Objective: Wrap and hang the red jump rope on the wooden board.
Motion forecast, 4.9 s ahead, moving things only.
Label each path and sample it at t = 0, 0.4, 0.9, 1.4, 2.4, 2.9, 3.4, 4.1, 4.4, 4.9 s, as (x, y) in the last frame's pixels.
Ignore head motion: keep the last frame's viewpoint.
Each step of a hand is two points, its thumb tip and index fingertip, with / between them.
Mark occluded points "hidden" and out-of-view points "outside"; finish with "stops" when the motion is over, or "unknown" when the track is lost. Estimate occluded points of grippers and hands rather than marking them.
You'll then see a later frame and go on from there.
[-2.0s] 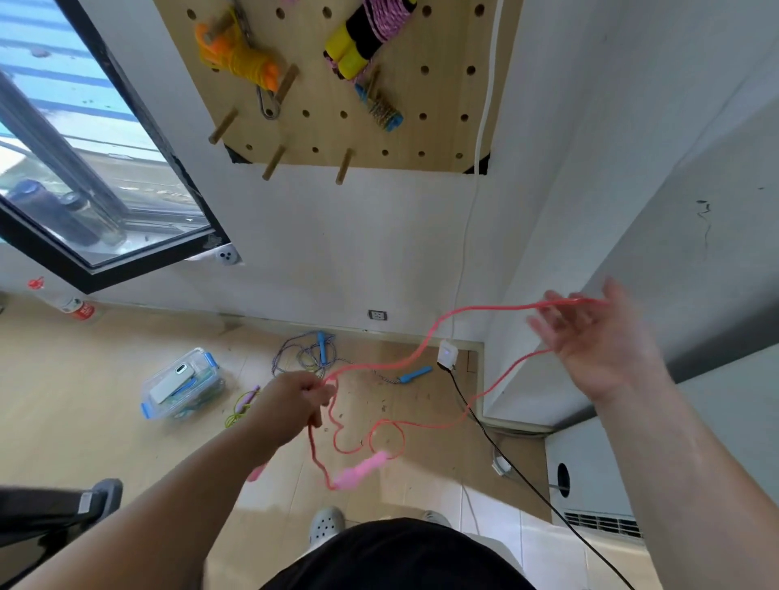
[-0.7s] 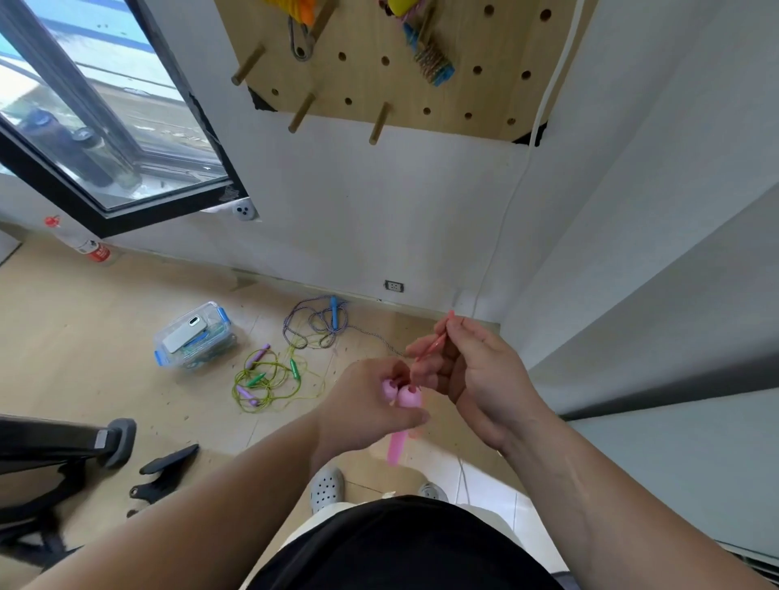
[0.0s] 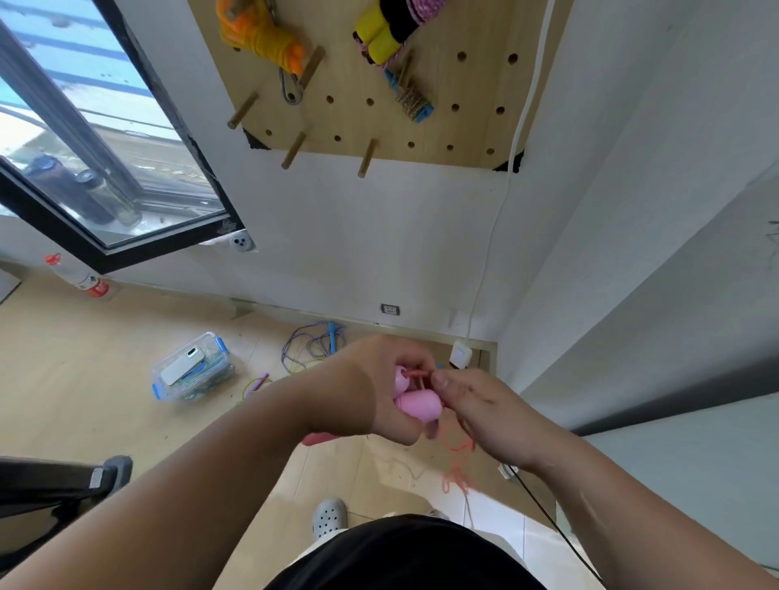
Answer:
red jump rope with pink handles: (416, 401) (396, 370) (399, 358) (360, 350) (386, 329) (419, 325) (400, 336) (332, 368) (321, 362) (319, 329)
left hand: (415, 421)/(433, 393) (416, 393)/(393, 343) (403, 384)/(397, 345) (386, 359)/(375, 338) (430, 314)/(415, 284) (438, 314)/(436, 282) (429, 320)/(404, 297) (331, 400)/(329, 351) (320, 390)/(308, 352) (311, 340)/(302, 318)
right hand: (427, 370)/(418, 418) (433, 338)/(423, 387) (441, 332)/(436, 380) (427, 350)/(423, 378) (415, 373)/(414, 397) (432, 382)/(450, 357) (433, 374)/(447, 364) (355, 364)/(356, 360) (342, 357)/(343, 346) (336, 331)/(330, 318)

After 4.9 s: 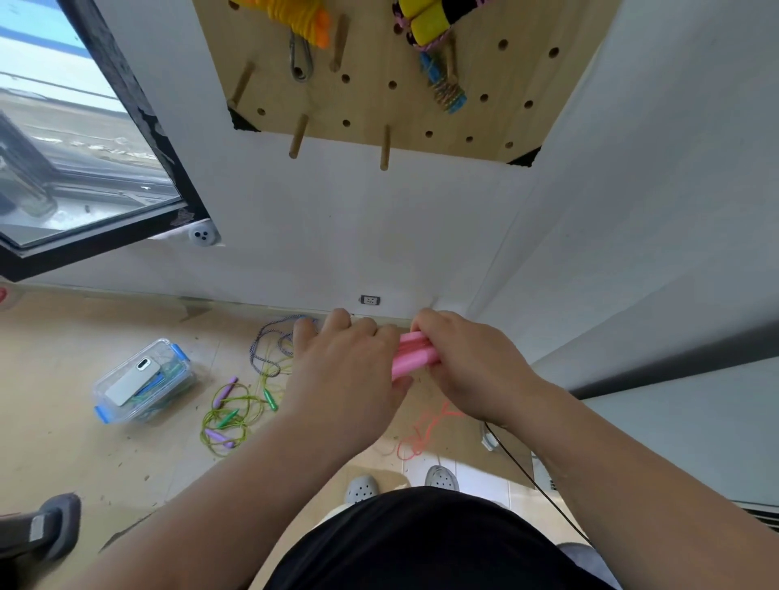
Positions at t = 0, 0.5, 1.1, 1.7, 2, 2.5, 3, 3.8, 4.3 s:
red jump rope with pink handles: (411, 354) (403, 352) (417, 367) (398, 366) (402, 357) (410, 350) (415, 353) (417, 336) (419, 343)
left hand: (412, 369)/(392, 343) (416, 386)/(397, 349) (413, 407)/(410, 360) (390, 400)/(390, 387) (406, 383)/(407, 377) (428, 372)/(404, 373) (412, 393)/(399, 378) (392, 350)/(390, 346) (410, 372)/(406, 367)
right hand: (427, 353)/(418, 340) (433, 353)/(422, 338) (445, 362)/(431, 351) (431, 357)/(424, 327) (448, 342)/(456, 355) (447, 307)/(456, 341) (436, 301)/(432, 328) (455, 331)/(449, 330) (462, 354)/(458, 363)

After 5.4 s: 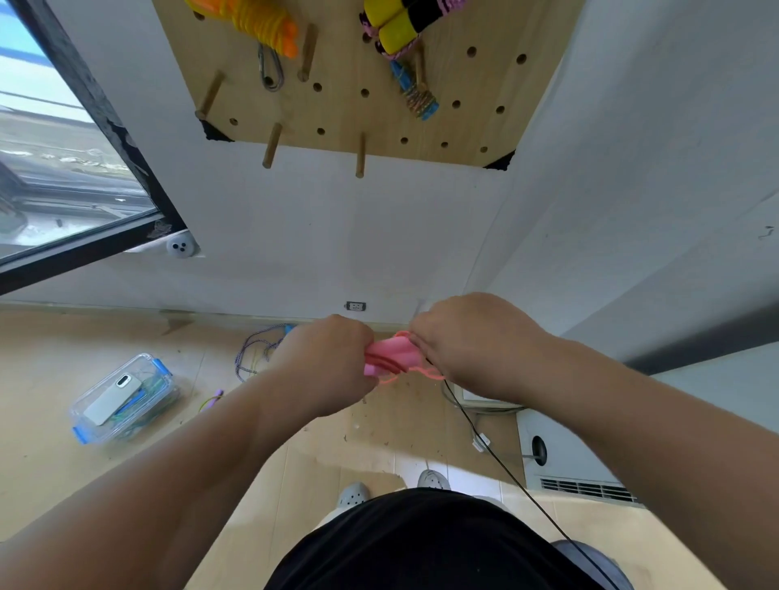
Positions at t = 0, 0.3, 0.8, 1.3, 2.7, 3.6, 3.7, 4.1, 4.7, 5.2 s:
red jump rope with pink handles: (392, 356) (398, 317) (383, 316) (371, 318) (389, 415) (394, 312) (390, 310) (382, 314) (407, 385) (383, 340)
left hand: (380, 361)/(361, 356) (402, 351)/(380, 351) (398, 346)/(382, 341) (395, 341)/(400, 342) (381, 432)/(373, 395) (410, 330)/(372, 328) (404, 324)/(370, 328) (387, 326)/(390, 320) (386, 403)/(373, 390) (381, 357)/(357, 351)
right hand: (423, 336)/(430, 348) (438, 330)/(449, 343) (457, 327)/(459, 330) (453, 288)/(423, 312) (403, 369)/(417, 374) (439, 324)/(430, 311) (442, 318)/(434, 316) (450, 314)/(443, 322) (446, 330)/(447, 338) (395, 341)/(405, 349)

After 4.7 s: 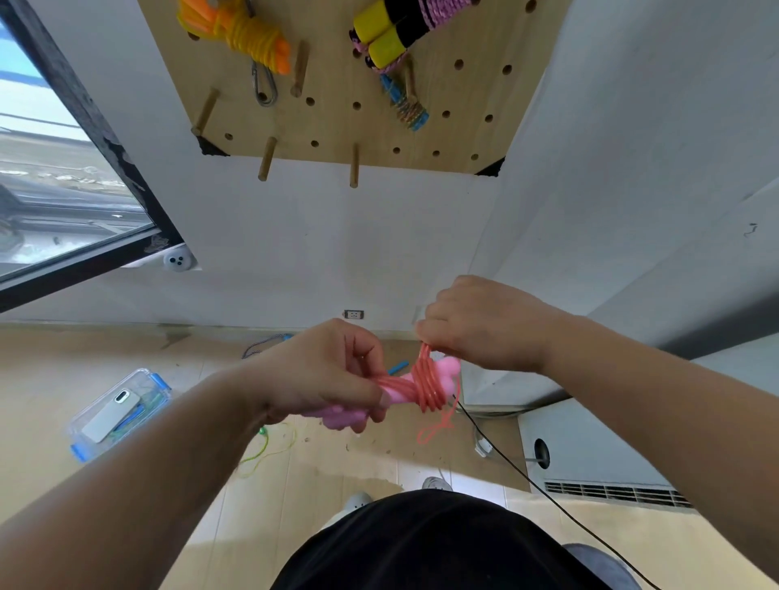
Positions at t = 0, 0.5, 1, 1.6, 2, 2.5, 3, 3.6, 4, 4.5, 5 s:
red jump rope with pink handles: (407, 388) (382, 344) (392, 315) (411, 357) (466, 437) (476, 356) (509, 335) (554, 387) (523, 429) (478, 346) (491, 329)
left hand: (386, 406)/(373, 393) (381, 362)/(356, 356) (393, 326)/(372, 335) (427, 366)/(419, 363) (455, 453)/(435, 436) (476, 379)/(449, 378) (515, 341)/(493, 345) (592, 411)/(550, 396) (511, 444)/(510, 430) (473, 363)/(452, 360) (488, 336)/(466, 341)
right hand: (444, 332)/(445, 341) (394, 345)/(403, 352) (456, 331)/(434, 316) (440, 354)/(433, 360) (455, 381)/(471, 388) (495, 370)/(476, 372) (563, 355)/(552, 333) (558, 369)/(571, 371) (522, 377)/(520, 371) (500, 358)/(496, 362) (533, 355)/(530, 342)

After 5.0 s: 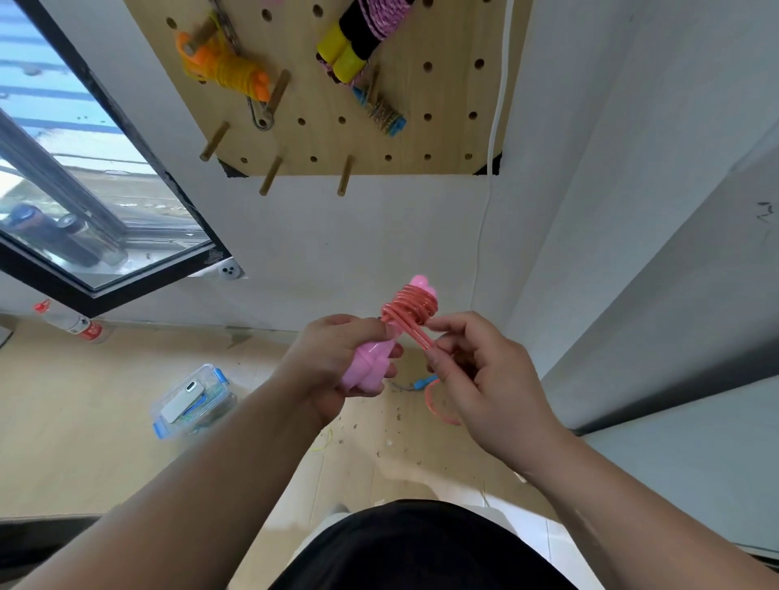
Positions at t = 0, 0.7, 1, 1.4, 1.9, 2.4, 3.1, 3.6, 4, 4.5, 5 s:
red jump rope with pink handles: (397, 324) (406, 351) (443, 426) (410, 391) (404, 331) (417, 305) (456, 424) (431, 391) (398, 375) (432, 350) (431, 336)
left hand: (398, 331)/(389, 337) (395, 377)/(406, 372) (420, 444)/(415, 427) (399, 401)/(382, 392) (401, 351)/(379, 347) (406, 324)/(420, 325) (425, 437)/(428, 417) (402, 400)/(395, 393) (415, 379)/(403, 374) (423, 319)/(429, 350) (441, 359)/(437, 339)
right hand: (428, 351)/(424, 337) (430, 360)/(436, 364) (441, 372)/(443, 376) (433, 362)/(439, 373) (430, 360)/(412, 344) (456, 339)/(463, 337) (463, 399)/(457, 400) (420, 360)/(430, 383) (429, 354)/(420, 360) (431, 362)/(443, 350) (440, 324)/(426, 344)

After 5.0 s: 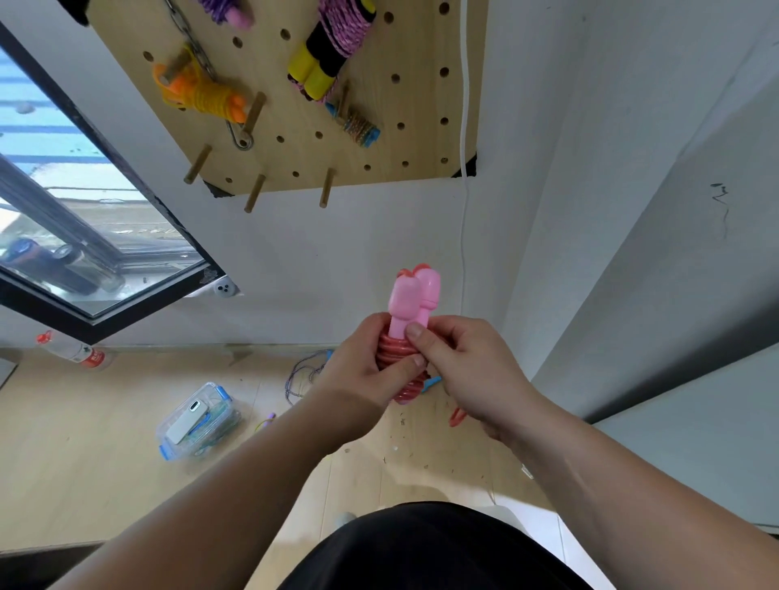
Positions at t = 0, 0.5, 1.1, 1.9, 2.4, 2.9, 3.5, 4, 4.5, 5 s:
red jump rope with pink handles: (407, 335) (414, 362) (440, 415) (432, 377) (426, 359) (420, 362) (423, 349) (420, 372) (417, 373) (418, 335)
left hand: (418, 356)/(414, 337) (413, 386)/(400, 379) (415, 429)/(430, 414) (422, 344)/(413, 390) (405, 336)/(404, 357) (399, 330)/(406, 360) (409, 309)/(435, 325) (427, 309)/(422, 343) (430, 314)/(422, 350) (409, 277)/(430, 306)
right hand: (413, 322)/(402, 343) (448, 374)/(435, 380) (452, 393)/(441, 389) (435, 329)/(434, 333) (453, 324)/(454, 334) (446, 309)/(443, 321) (453, 307)/(456, 312) (433, 321)/(440, 335) (409, 367)/(430, 302) (415, 316)/(458, 283)

